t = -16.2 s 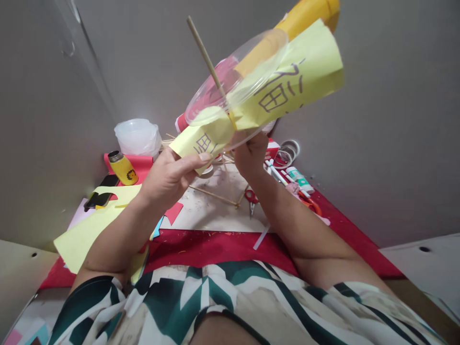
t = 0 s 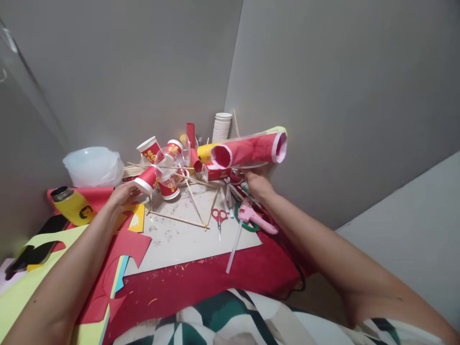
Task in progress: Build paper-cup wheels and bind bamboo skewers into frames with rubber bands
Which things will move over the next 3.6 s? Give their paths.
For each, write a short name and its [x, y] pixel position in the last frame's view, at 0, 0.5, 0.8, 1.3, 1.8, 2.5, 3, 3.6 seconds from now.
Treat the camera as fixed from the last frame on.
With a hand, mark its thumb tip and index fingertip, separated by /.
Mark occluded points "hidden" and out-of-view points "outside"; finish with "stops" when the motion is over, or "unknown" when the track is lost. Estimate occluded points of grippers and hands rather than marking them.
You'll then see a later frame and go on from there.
wheel of yellow and red paper tubes with clear lids and a stick axle: [239, 151] [235, 163] [233, 169] [231, 168] stops
red paper-cup wheel on a bamboo skewer frame: [164, 169] [168, 169] [169, 169] [160, 160] [167, 167] [167, 169] [168, 169] [170, 167]
left hand: [140, 187]/[142, 184] [152, 195]/[154, 188] [156, 197]/[155, 193] [149, 186]/[146, 187] [153, 192]/[150, 189] [150, 196]/[151, 191] [152, 195]/[150, 191] [151, 196]/[149, 196]

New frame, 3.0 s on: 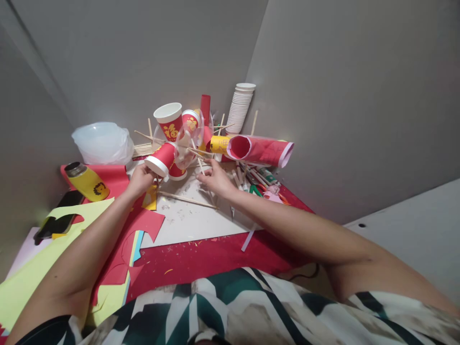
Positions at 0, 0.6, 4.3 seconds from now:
red paper-cup wheel on a bamboo skewer frame: [181, 147] [183, 144] [230, 53]
left hand: [163, 174]/[161, 170] [163, 176]/[161, 175] [201, 76]/[200, 88]
right hand: [197, 177]/[202, 165] [199, 161]/[208, 155] [232, 69]/[228, 81]

